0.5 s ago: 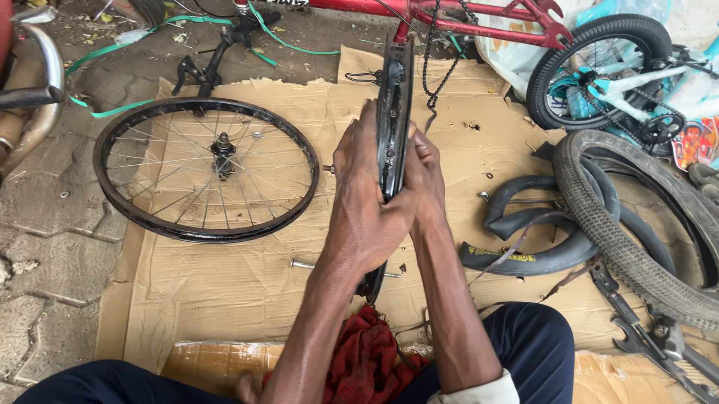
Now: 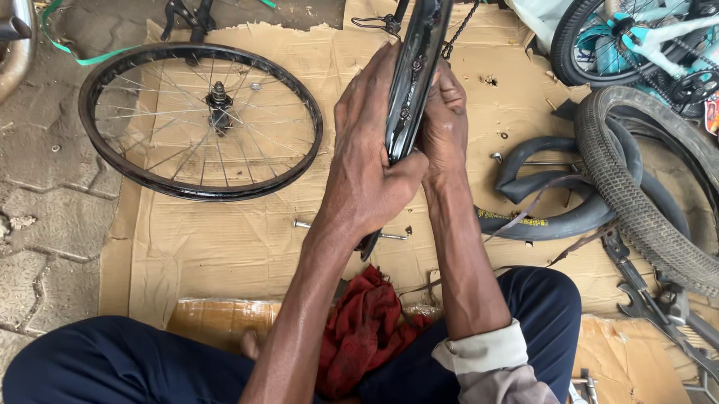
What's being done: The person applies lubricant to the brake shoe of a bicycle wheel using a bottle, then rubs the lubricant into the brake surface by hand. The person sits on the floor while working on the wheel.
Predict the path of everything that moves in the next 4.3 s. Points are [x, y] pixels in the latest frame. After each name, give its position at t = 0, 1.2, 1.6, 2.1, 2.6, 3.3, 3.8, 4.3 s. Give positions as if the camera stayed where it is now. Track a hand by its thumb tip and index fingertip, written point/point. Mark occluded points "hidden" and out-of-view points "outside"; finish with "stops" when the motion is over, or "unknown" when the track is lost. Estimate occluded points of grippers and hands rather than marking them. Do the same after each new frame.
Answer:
small black spoked bicycle wheel: [402, 126] [415, 110] [417, 104] [424, 105] [412, 103] [416, 114] [410, 107] [410, 102]
left hand: [404, 155]/[391, 46] [481, 149]/[423, 51] [490, 144]/[433, 54] [497, 144]/[452, 62] [433, 162]/[392, 74] [481, 129]/[425, 49] [450, 113]/[395, 94] [433, 123]/[388, 105]
right hand: [421, 66]/[406, 63] [451, 85]/[434, 79] [437, 106]/[431, 82] [440, 83]/[420, 80] [464, 94]/[448, 92] [431, 92]/[444, 91] [443, 73]/[421, 59] [417, 90]/[396, 79]

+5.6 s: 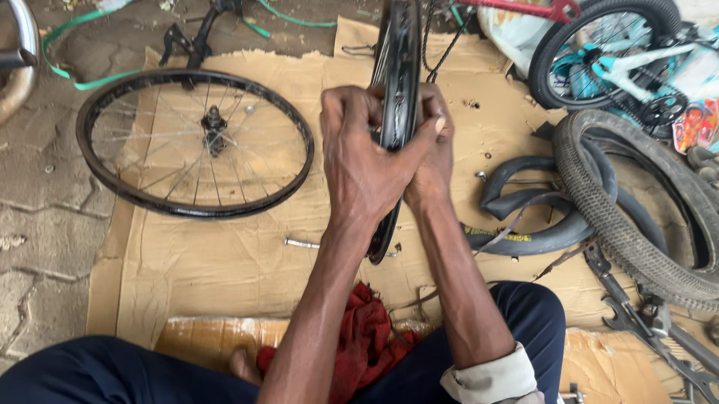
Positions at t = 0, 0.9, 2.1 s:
small black spoked bicycle wheel: [394, 126] [308, 131] [302, 138]
red cloth rag: [359, 340] [326, 355] [347, 246]
left hand: [430, 125]/[377, 114] [288, 90]/[280, 78] [335, 207]/[345, 214]
right hand: [405, 99]/[397, 92] [346, 327]/[345, 319] [336, 265]/[338, 238]

